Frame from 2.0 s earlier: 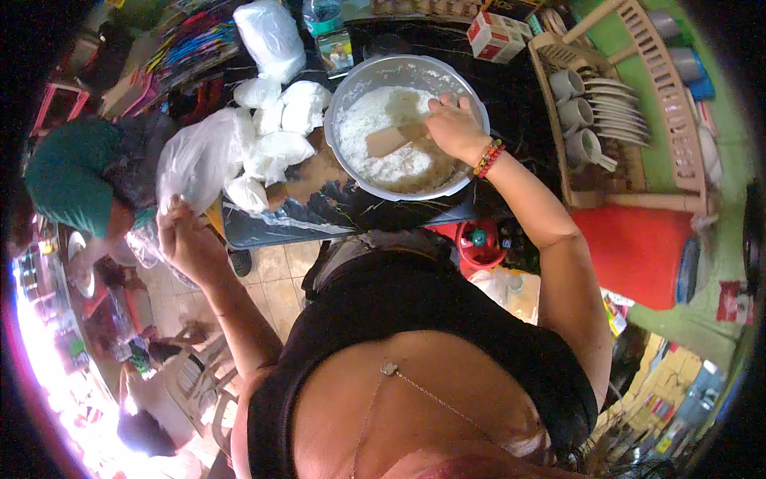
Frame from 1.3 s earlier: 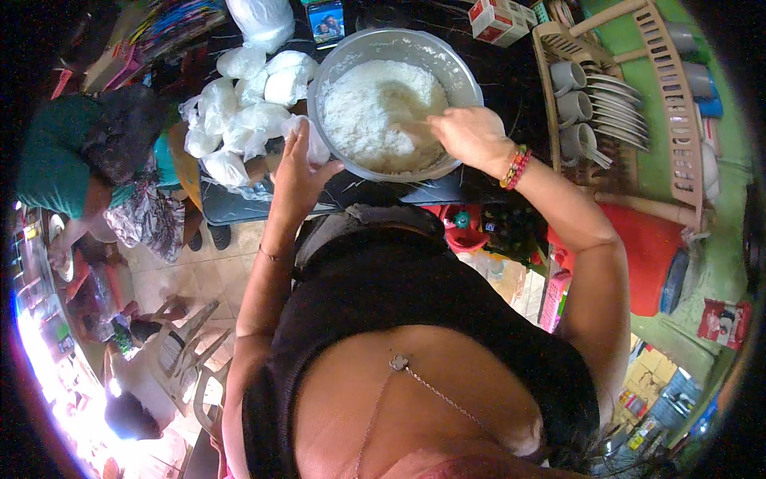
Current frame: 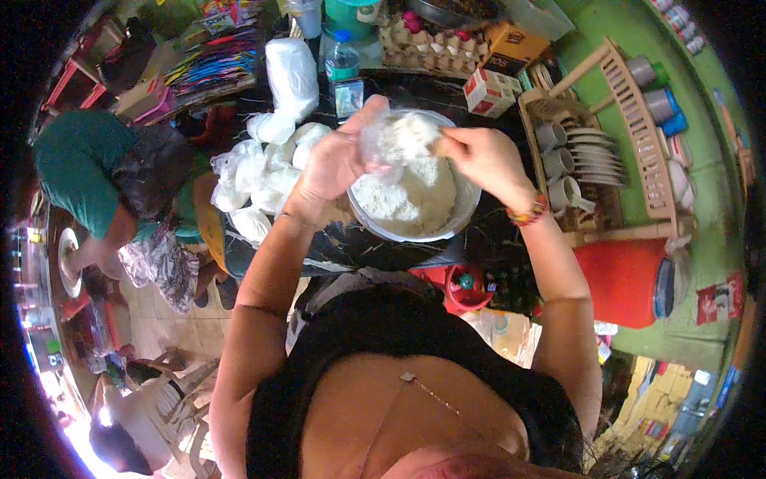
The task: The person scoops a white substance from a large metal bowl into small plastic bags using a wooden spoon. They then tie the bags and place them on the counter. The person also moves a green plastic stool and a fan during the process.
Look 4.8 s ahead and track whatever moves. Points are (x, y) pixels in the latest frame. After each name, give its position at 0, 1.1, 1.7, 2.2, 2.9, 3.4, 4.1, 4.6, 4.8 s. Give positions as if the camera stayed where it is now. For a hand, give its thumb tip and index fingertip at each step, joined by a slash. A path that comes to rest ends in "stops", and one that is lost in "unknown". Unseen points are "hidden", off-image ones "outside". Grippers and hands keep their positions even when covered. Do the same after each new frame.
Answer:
wooden rice spoon: (429, 143) (419, 182) (402, 196) (440, 154) (438, 142) (464, 152) (386, 188) (395, 160) (424, 94)
small clear plastic bag: (385, 141) (321, 119) (250, 183) (339, 118) (410, 145) (395, 138) (292, 139) (310, 130) (338, 124)
left hand: (362, 138)/(377, 100) (243, 108)/(273, 69) (215, 187)/(220, 156) (322, 122)/(327, 80) (404, 124)/(404, 101) (381, 112)/(392, 90) (228, 124)/(255, 82) (269, 114)/(282, 81) (294, 102)/(310, 71)
right hand: (449, 145)/(444, 139) (438, 183)/(438, 185) (406, 201)/(404, 193) (452, 160)/(449, 148) (461, 162)/(444, 138) (484, 165)/(481, 158) (399, 193)/(398, 190) (415, 168)/(411, 162) (441, 128)/(444, 107)

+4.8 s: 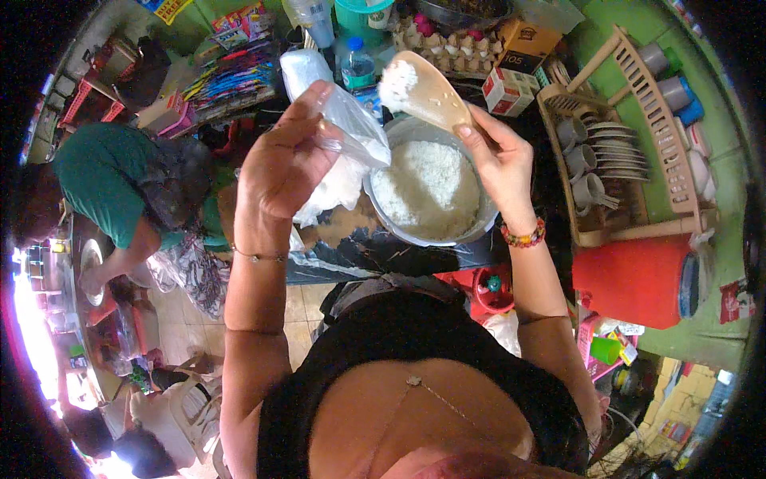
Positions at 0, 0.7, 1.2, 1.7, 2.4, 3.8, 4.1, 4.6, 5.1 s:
wooden rice spoon: (436, 98) (439, 186) stops
small clear plastic bag: (354, 134) (347, 144) (329, 162) (311, 225) (344, 250) (377, 235) (384, 269) (347, 314) (309, 289)
left hand: (309, 115)/(322, 84) (315, 128)/(336, 89) (303, 176)/(296, 150) (281, 222)/(283, 218) (294, 202)/(299, 177) (351, 243)/(357, 218) (364, 269)/(364, 242) (341, 290)/(325, 251) (330, 276)/(320, 249)
right hand: (457, 131)/(458, 110) (367, 133)/(369, 128) (369, 101)/(366, 94) (339, 194)/(340, 193) (351, 256)/(348, 232) (363, 271)/(343, 219) (328, 276)/(313, 255) (319, 280)/(297, 262) (311, 280)/(287, 260)

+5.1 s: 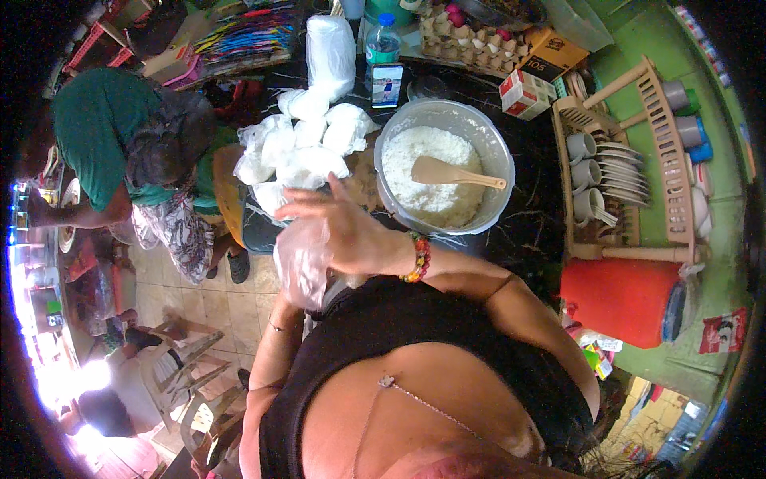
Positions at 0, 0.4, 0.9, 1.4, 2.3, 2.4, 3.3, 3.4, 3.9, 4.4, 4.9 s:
small clear plastic bag: (304, 261) (331, 258) (297, 235) (327, 225) (409, 205) (408, 207) (400, 196) (395, 201) (390, 200) (406, 188) (263, 134)
left hand: (327, 250)/(319, 221) (338, 259)/(330, 237) (345, 250)/(340, 217) (321, 224)/(322, 229) (408, 200)/(418, 191) (407, 202)/(417, 194) (391, 195)/(395, 188) (387, 195)/(389, 188) (387, 197)/(376, 186) (390, 179)/(393, 171) (263, 142)/(260, 143)
right hand: (308, 252)/(285, 228) (318, 272)/(301, 229) (290, 247)/(283, 218) (349, 227)/(346, 216) (417, 178)/(416, 186) (416, 177)/(414, 188) (398, 196)/(399, 183) (396, 196)/(397, 187) (394, 187)/(393, 194) (393, 200)/(389, 181) (420, 220)/(419, 208)

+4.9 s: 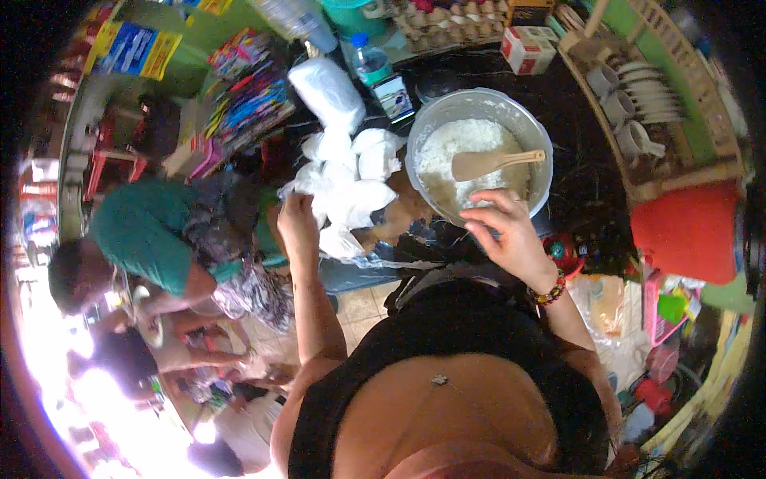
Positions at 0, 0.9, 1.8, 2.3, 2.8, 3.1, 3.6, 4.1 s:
wooden rice spoon: (491, 162) (491, 162) (491, 162) (491, 162) (493, 162) (473, 130) (485, 122) (465, 122)
left hand: (305, 196)/(304, 198) (228, 327)/(216, 322) (419, 289)/(419, 237) (274, 251)/(213, 282) (343, 263)/(313, 237) (427, 247)/(387, 203) (457, 224)/(409, 180) (457, 227)/(409, 177)
right hand: (474, 226)/(470, 216) (598, 212)/(611, 212) (357, 261)/(329, 245) (425, 220)/(434, 173) (523, 159)/(513, 146) (498, 136)/(486, 128) (502, 131)/(491, 125) (470, 114)/(472, 113)

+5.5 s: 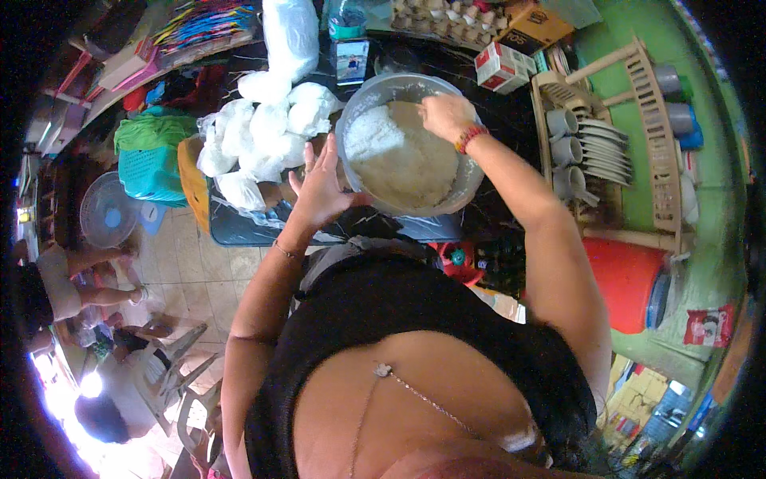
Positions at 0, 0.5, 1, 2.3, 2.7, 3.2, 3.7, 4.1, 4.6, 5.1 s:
wooden rice spoon: (416, 113) (383, 159) (386, 116) (405, 114) (401, 147) (390, 153) (431, 161) stops
left hand: (370, 205)/(328, 136) (373, 205)/(329, 139) (372, 207)/(332, 139) (371, 197)/(336, 122) (370, 201)/(328, 126) (377, 206)/(326, 138) (184, 220)/(182, 230) (216, 203)/(221, 209) stops
right hand: (425, 111)/(430, 111) (411, 152)/(416, 153) (393, 112)/(398, 108) (420, 117)/(423, 118) (428, 150)/(429, 149) (424, 154)/(431, 156) (483, 160)/(495, 154) (446, 239)/(436, 243) (395, 235)/(412, 227) (396, 231)/(413, 227)

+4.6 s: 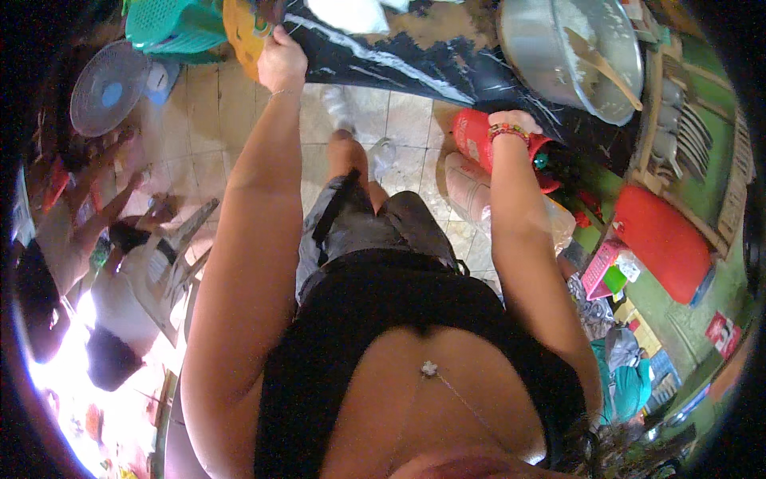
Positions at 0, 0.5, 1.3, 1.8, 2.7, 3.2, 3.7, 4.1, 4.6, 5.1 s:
left hand: (280, 27)/(280, 41) (280, 27)/(281, 37) (272, 26)/(271, 40) (272, 27)/(267, 42) (271, 27)/(267, 41) (268, 30)/(266, 45) (267, 29)/(262, 44) (264, 28)/(259, 44) (258, 24)/(252, 43) (256, 22)/(253, 46)
right hand: (496, 117)/(511, 115) (500, 113)/(514, 115) (519, 106)/(515, 113) (520, 122)/(513, 125) (521, 127)/(505, 125) (527, 123)/(510, 123) (528, 125)/(511, 123) (516, 118)/(503, 122) (511, 108)/(513, 118) (514, 109)/(511, 114)

